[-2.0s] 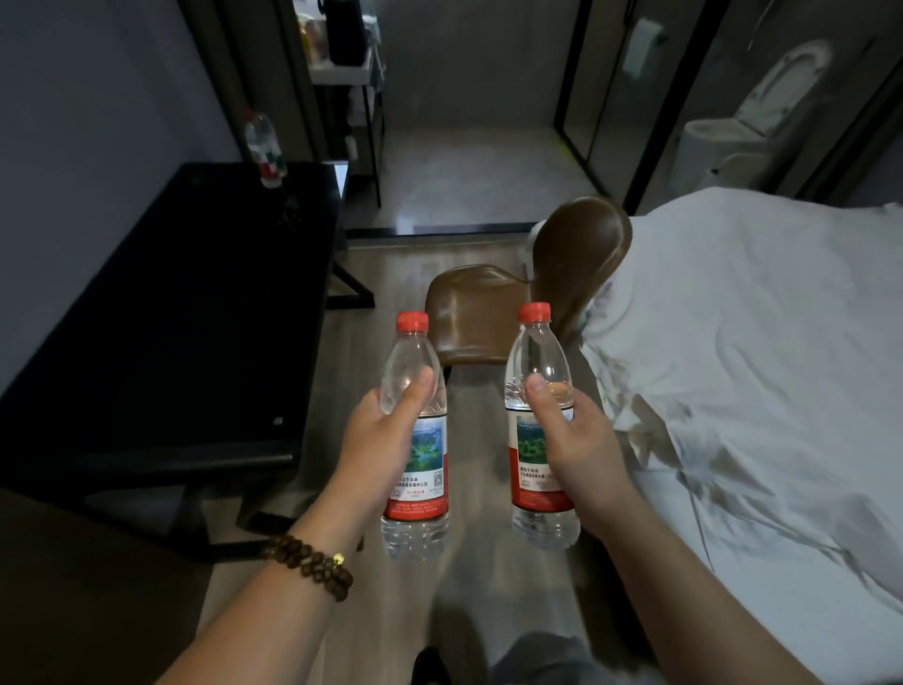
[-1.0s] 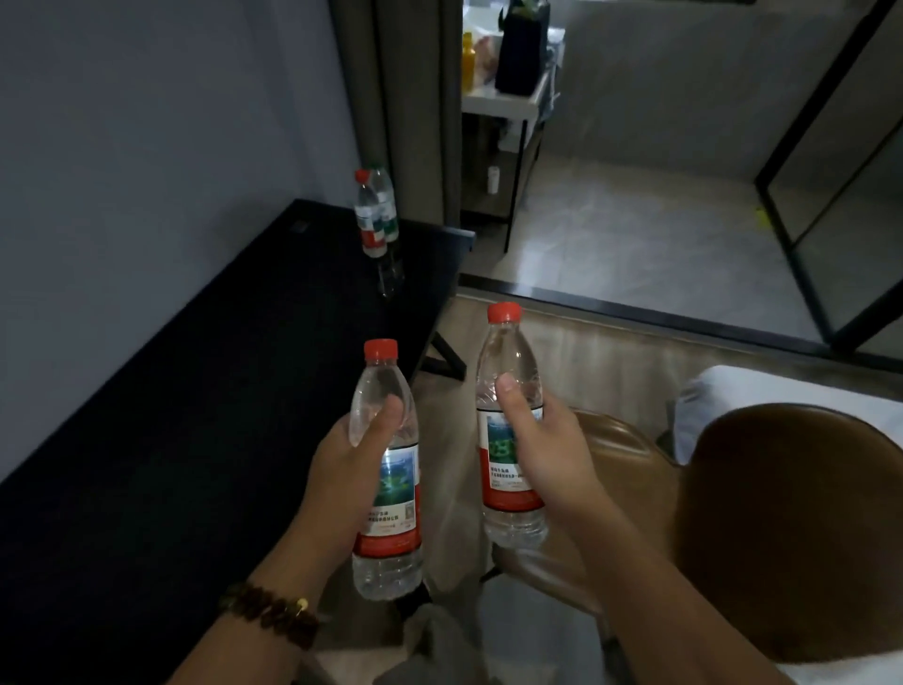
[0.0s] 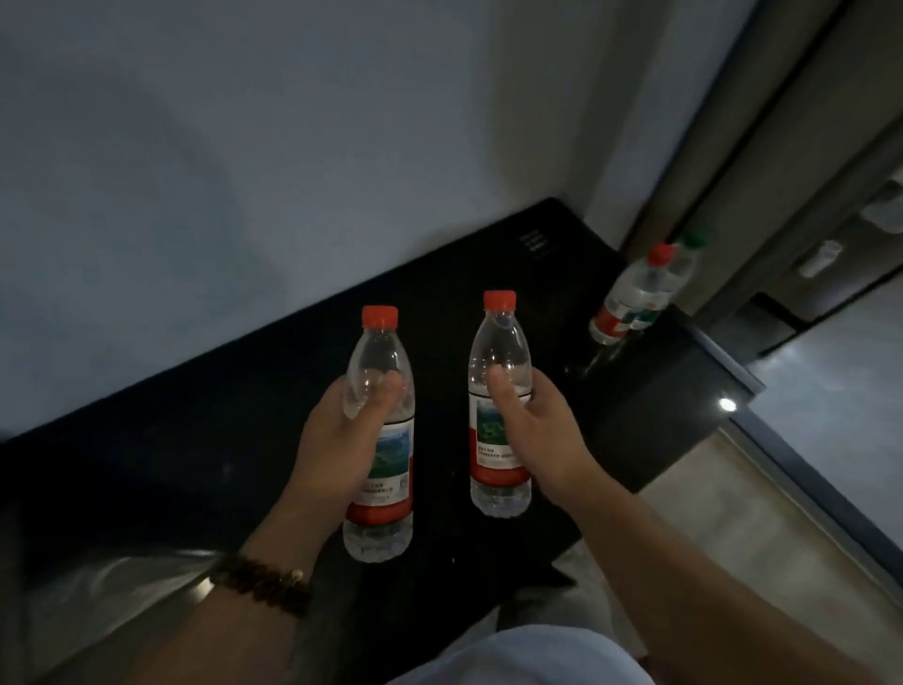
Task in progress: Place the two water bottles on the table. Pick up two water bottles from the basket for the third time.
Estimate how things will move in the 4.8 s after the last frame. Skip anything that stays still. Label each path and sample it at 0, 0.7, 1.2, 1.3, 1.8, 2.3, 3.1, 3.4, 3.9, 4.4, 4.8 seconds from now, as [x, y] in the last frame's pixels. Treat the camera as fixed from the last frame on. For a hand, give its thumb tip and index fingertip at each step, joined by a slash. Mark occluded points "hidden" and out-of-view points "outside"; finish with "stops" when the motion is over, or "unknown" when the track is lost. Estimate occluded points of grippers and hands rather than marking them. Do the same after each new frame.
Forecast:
red-capped water bottle: [380, 438] [561, 329] [567, 340] [569, 337] [568, 341] [567, 342] [567, 342] [567, 342] hidden hidden hidden
red-capped water bottle: [499, 407] [618, 311] [611, 323] [610, 322] [606, 324] [621, 319] [608, 340] [608, 340] hidden hidden hidden
left hand: [395, 372]/[393, 374] [595, 322]/[567, 292] [597, 339]/[570, 312] [599, 337]/[576, 313] [600, 343]/[573, 322] [594, 352]/[530, 303] [376, 512]/[302, 441] [303, 595]/[214, 542] outside outside unknown
right hand: [484, 369]/[489, 373] [616, 331]/[600, 290] [616, 339]/[600, 307] [612, 336]/[599, 306] [612, 339]/[594, 298] [625, 323]/[609, 266] [434, 453]/[424, 353] [355, 528]/[325, 426] outside outside unknown

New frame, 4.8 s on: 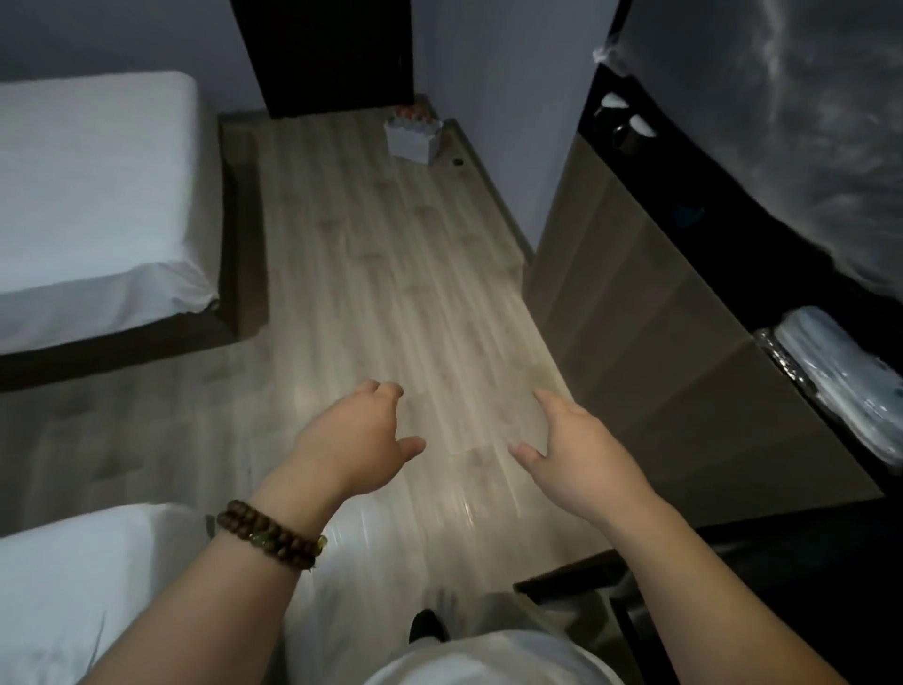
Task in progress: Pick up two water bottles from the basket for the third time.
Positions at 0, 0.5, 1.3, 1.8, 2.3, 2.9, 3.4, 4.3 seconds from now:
left hand: [424, 431]/[396, 382] [360, 224]/[342, 204] [331, 40]/[325, 17] [339, 7]/outside outside outside [411, 56]/[413, 60] [424, 130]/[426, 126]
right hand: [512, 435]/[540, 378] [408, 222]/[429, 194] [363, 39]/[382, 22] [365, 18]/[384, 13] outside outside [420, 59]/[429, 63] [428, 133]/[430, 132]

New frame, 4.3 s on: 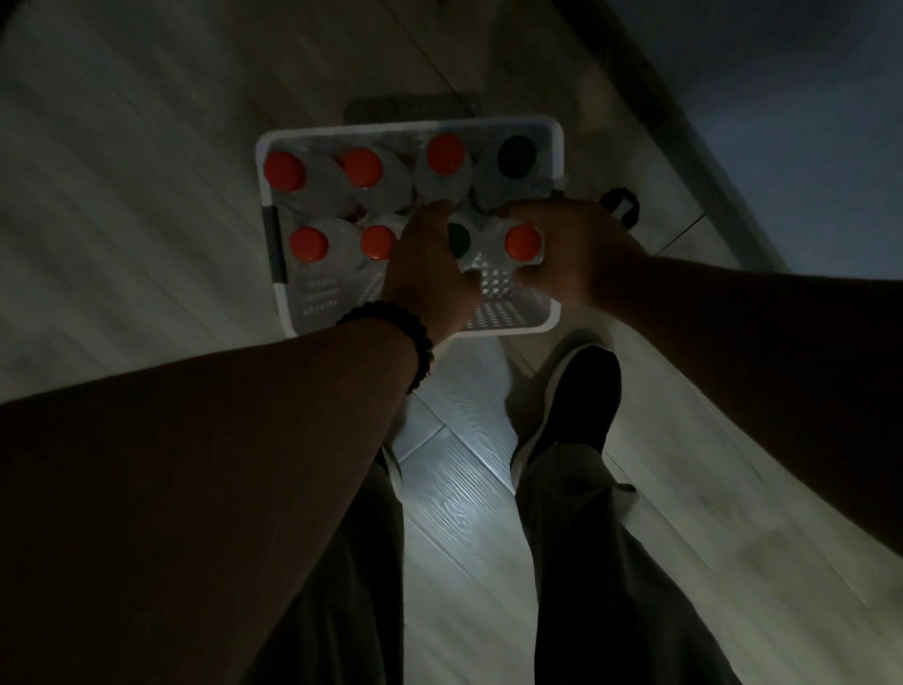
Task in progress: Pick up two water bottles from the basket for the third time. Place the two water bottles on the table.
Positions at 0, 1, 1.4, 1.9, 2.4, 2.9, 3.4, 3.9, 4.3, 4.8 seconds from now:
green-capped water bottle: [454, 243] [451, 310] hidden hidden hidden hidden hidden hidden hidden hidden
red-capped water bottle: [516, 246] [534, 310] hidden hidden hidden hidden hidden hidden hidden hidden
left hand: [484, 269]/[460, 201] [465, 339]/[458, 269] unknown
right hand: [510, 275]/[501, 234] [519, 348]/[524, 257] unknown

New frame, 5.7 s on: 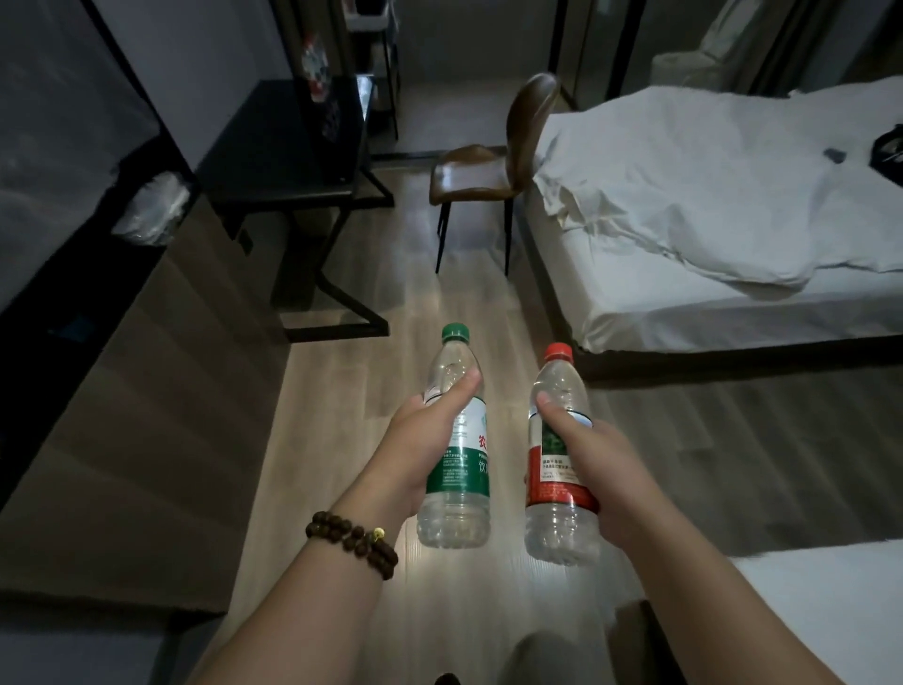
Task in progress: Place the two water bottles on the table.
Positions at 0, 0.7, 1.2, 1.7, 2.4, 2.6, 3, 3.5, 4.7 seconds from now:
green-capped water bottle: [454, 438] [470, 219] [437, 138] [394, 101] [325, 75] [314, 71] [294, 87] [311, 68] [326, 86]
red-capped water bottle: [560, 455] [543, 189] [485, 111] [431, 74] [352, 43] [338, 41] [310, 45] [321, 35] [333, 50]
left hand: [492, 375]/[478, 401] [493, 156]/[479, 191] [449, 85]/[444, 113] [401, 59]/[402, 79] [323, 37]/[326, 53] [310, 33]/[314, 49] [280, 43]/[287, 69] [304, 33]/[306, 49] [333, 65]/[317, 66]
right hand: [530, 400]/[536, 422] [525, 154]/[527, 183] [470, 88]/[475, 108] [417, 59]/[422, 75] [337, 35]/[344, 47] [321, 31]/[331, 47] [295, 40]/[303, 55] [316, 36]/[311, 45] [338, 57]/[330, 56]

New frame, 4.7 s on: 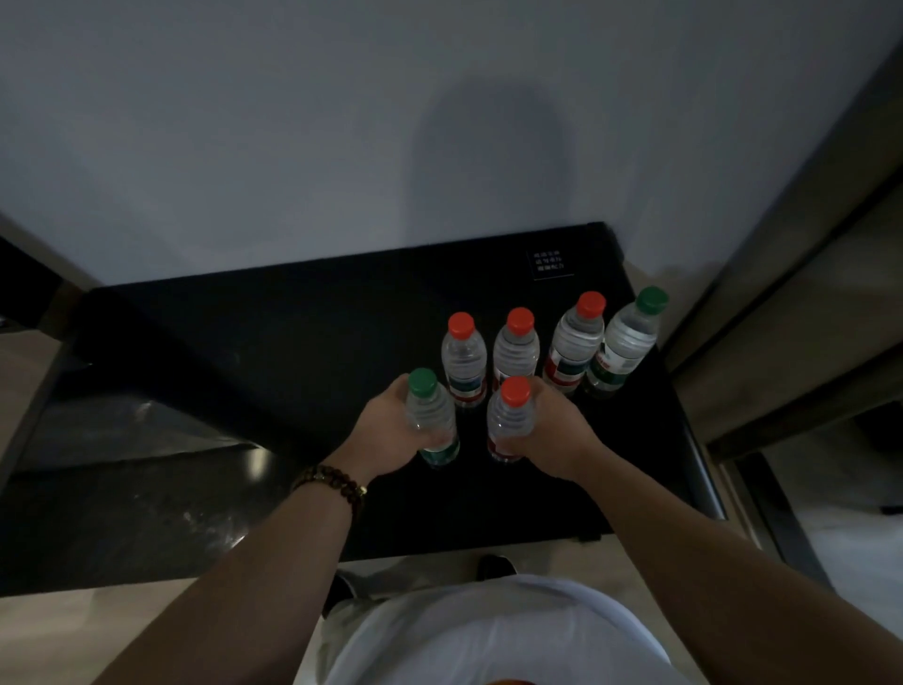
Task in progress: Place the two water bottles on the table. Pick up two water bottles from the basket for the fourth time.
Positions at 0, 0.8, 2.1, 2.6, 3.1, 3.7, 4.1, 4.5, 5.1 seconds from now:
left hand: [446, 437]/[431, 387] [400, 453]/[402, 389] outside outside outside outside outside outside outside
right hand: [499, 439]/[507, 408] [485, 408]/[501, 344] outside outside outside outside outside outside outside

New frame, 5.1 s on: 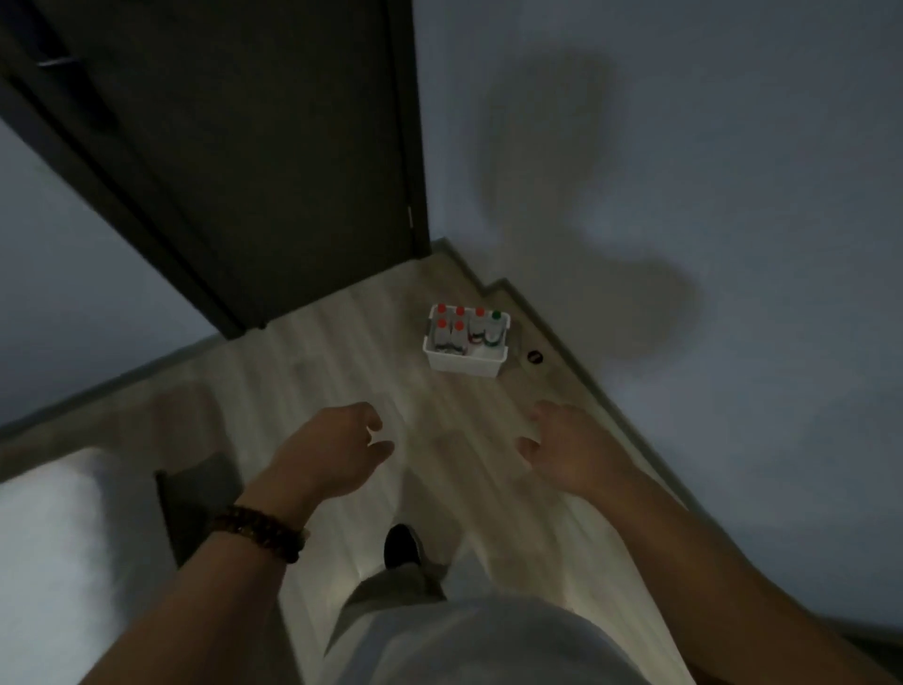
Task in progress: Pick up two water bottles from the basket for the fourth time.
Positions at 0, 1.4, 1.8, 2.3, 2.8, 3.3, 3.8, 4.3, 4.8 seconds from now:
red-capped water bottle: [442, 335] [442, 335] [442, 335] [447, 334] [441, 271] [449, 146] [472, 105] [488, 113] [508, 124]
red-capped water bottle: [459, 336] [459, 336] [459, 336] [463, 332] [464, 267] [481, 138] [527, 115] [542, 129] [545, 162]
left hand: [392, 441]/[377, 424] [443, 331]/[435, 326] [444, 343]/[441, 325] [447, 340]/[445, 327] [444, 279]/[440, 268] [456, 141]/[456, 132] [490, 75]/[489, 101] [513, 77]/[509, 114] [535, 108]/[529, 137]
right hand: [516, 437]/[527, 416] [467, 326]/[475, 319] [457, 345]/[467, 329] [453, 337]/[461, 330] [452, 275]/[462, 266] [474, 125]/[482, 147] [540, 70]/[517, 115] [543, 91]/[539, 128] [557, 125]/[553, 168]

